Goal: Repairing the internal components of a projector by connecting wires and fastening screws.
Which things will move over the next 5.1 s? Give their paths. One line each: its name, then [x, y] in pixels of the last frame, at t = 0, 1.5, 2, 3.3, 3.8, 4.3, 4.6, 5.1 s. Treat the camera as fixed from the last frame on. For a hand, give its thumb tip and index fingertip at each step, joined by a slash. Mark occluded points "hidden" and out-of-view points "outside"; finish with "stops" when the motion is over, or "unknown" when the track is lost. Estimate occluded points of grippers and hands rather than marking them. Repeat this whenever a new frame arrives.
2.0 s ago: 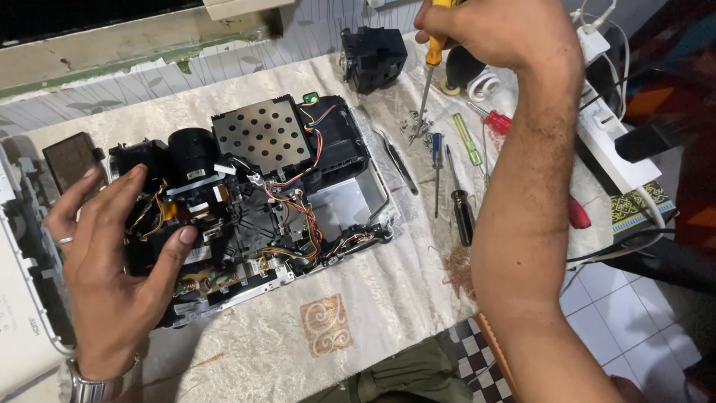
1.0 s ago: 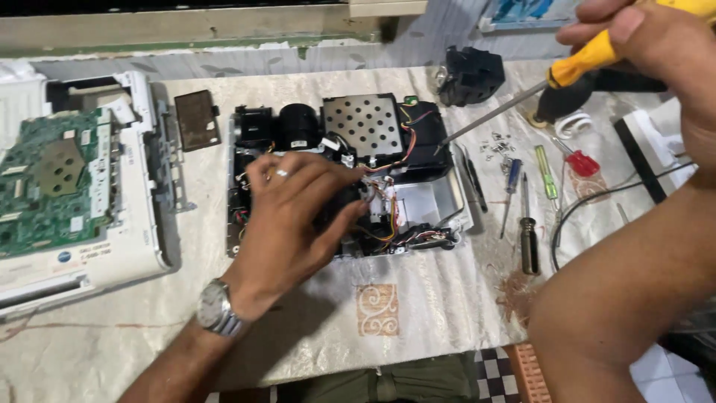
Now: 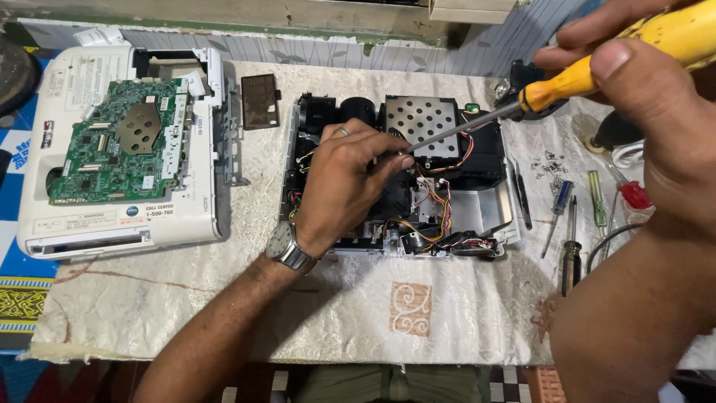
yellow-handled screwdriver: [548, 92] [541, 78] [536, 63] [457, 67] [465, 70] [464, 72] [467, 70] [459, 76]
small metal screw: [405, 151] [385, 144] [388, 141] hidden hidden hidden hidden hidden
left hand: [412, 167]/[408, 148] [392, 160]/[392, 141] [395, 156]/[403, 135] [364, 160]/[388, 144] [382, 161]/[391, 141] [370, 162]/[393, 133] stops
right hand: [605, 43]/[578, 36] [619, 49]/[573, 16] outside [456, 28]/outside [471, 21]/outside [469, 27]/outside [470, 27]/outside [460, 34]/outside

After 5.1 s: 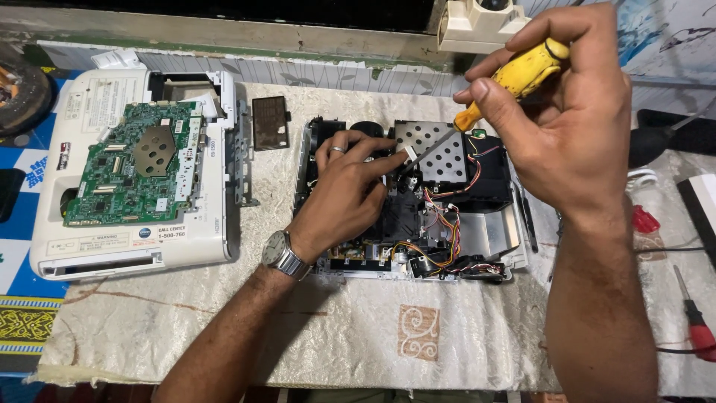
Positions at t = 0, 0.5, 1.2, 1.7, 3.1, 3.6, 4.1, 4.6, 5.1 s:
yellow-handled screwdriver: [472, 115] [459, 120] [452, 122] [442, 123] [449, 120] [442, 123] [446, 107] [442, 118] [439, 108]
left hand: [379, 187]/[406, 155] [379, 188]/[404, 156] [380, 187]/[403, 157] [380, 187]/[400, 164] [379, 187]/[402, 168] [377, 190]/[399, 167] [379, 189]/[398, 172] [378, 187]/[396, 170] [372, 188]/[394, 166]
right hand: [473, 76]/[521, 43] [460, 85]/[497, 51] [445, 91]/[481, 56] [436, 106]/[445, 45] [435, 93]/[465, 26] [429, 101]/[454, 40] [420, 100]/[442, 41] [419, 100]/[455, 59] [428, 90]/[437, 25]

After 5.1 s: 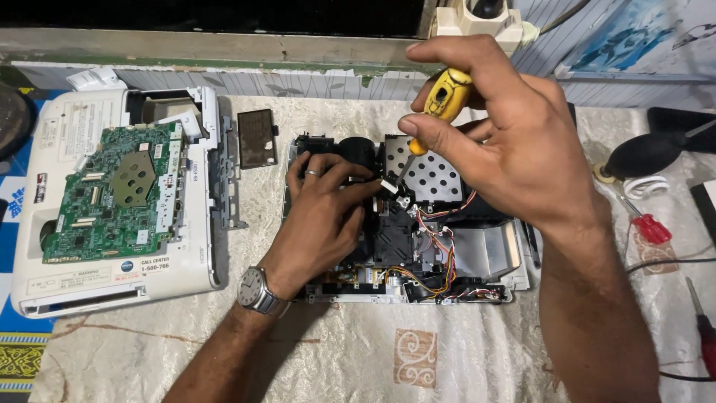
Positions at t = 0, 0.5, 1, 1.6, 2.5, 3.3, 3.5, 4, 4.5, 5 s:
yellow-handled screwdriver: [422, 141] [424, 141] [442, 136] [484, 143] [471, 129] [459, 134] [457, 134] [454, 131] [459, 125] [459, 137]
small metal screw: hidden hidden hidden hidden [360, 202] [356, 207] [355, 207] [354, 201] [347, 195] [330, 195]
left hand: [361, 211]/[383, 186] [359, 212]/[382, 185] [359, 212]/[381, 186] [295, 166]/[318, 151] [319, 219]/[314, 194] [287, 176]/[286, 174] [278, 185]/[287, 175] [313, 212]/[284, 166] [316, 220]/[276, 178] [316, 211]/[284, 167]
right hand: [409, 121]/[415, 51] [425, 122]/[418, 40] [448, 109]/[452, 22] [527, 106]/outside [526, 84]/outside [504, 93]/outside [505, 91]/outside [504, 87]/outside [523, 76]/outside [531, 96]/[517, 56]

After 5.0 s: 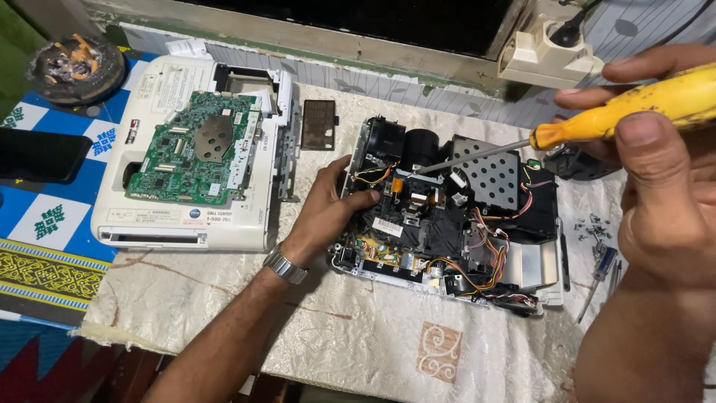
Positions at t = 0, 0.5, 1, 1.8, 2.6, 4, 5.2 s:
yellow-handled screwdriver: [554, 134] [583, 150] [575, 173] [546, 169] [523, 182] [473, 210] [450, 209]
open projector chassis: [452, 216] [463, 213] [470, 213] [468, 215] [465, 217] [460, 214] [456, 216]
left hand: [377, 194]/[348, 153] [384, 197]/[353, 140] [384, 201]/[361, 154] [385, 203]/[361, 153] [374, 189]/[364, 158] stops
right hand: [639, 103]/[620, 73] [695, 138]/[667, 91] [678, 183]/[659, 117] [638, 170]/[624, 112] [602, 194]/[598, 144] [517, 246]/[568, 196] [475, 241]/[502, 190]

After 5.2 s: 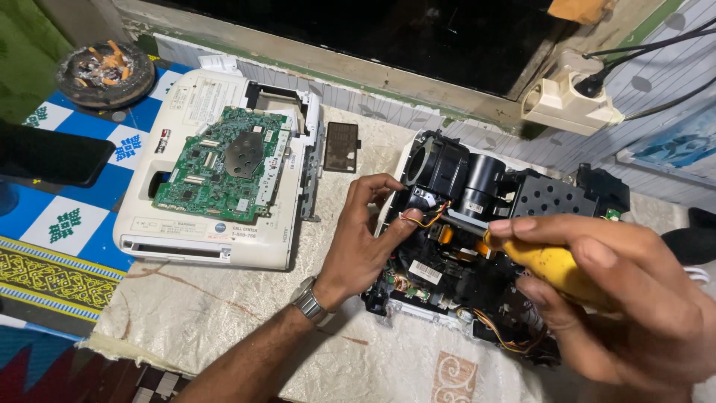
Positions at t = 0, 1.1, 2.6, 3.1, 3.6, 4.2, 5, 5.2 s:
yellow-handled screwdriver: [515, 246] [451, 167] [445, 154] [415, 148] [446, 150] [440, 149] [441, 168] [439, 164]
open projector chassis: [494, 249] [467, 247] [472, 254] stops
left hand: [414, 216]/[401, 185] [402, 203]/[386, 190] [379, 206]/[379, 169] [425, 191]/[423, 185] [432, 193]/[433, 180] [425, 196]/[430, 175] [419, 198]/[431, 180] [417, 197]/[430, 178]
right hand: [530, 278]/[584, 236] [426, 157]/[486, 136] [442, 174]/[451, 139] [425, 163]/[437, 126] [453, 169]/[484, 151] [442, 177]/[452, 133] [439, 156]/[487, 145] [456, 176]/[445, 138]

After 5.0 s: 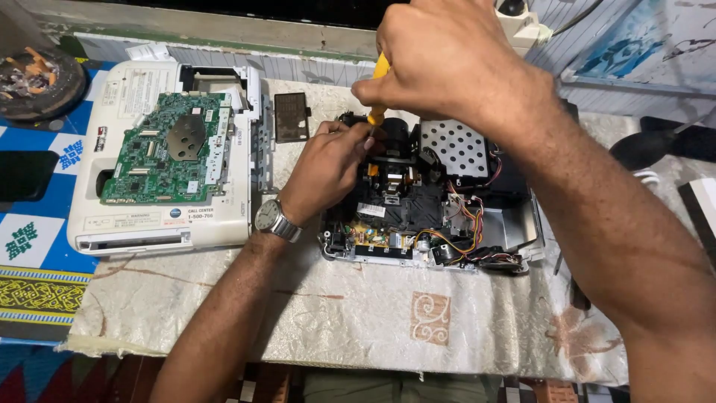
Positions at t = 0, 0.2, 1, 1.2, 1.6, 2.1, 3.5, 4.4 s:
yellow-handled screwdriver: [377, 112] [372, 108] [370, 105] [364, 88] [406, 88] outside [686, 166] [707, 167]
left hand: [367, 148]/[375, 129] [364, 149]/[374, 127] [364, 145]/[370, 135] [364, 144]/[368, 138] [348, 148]/[363, 120] [355, 160]/[367, 140] [357, 150]/[363, 143] [359, 143]/[363, 139]
right hand: [365, 97]/[411, 77] [380, 111]/[362, 75] [345, 92]/[383, 60] [348, 94]/[367, 63] [392, 36]/[426, 34] outside outside outside

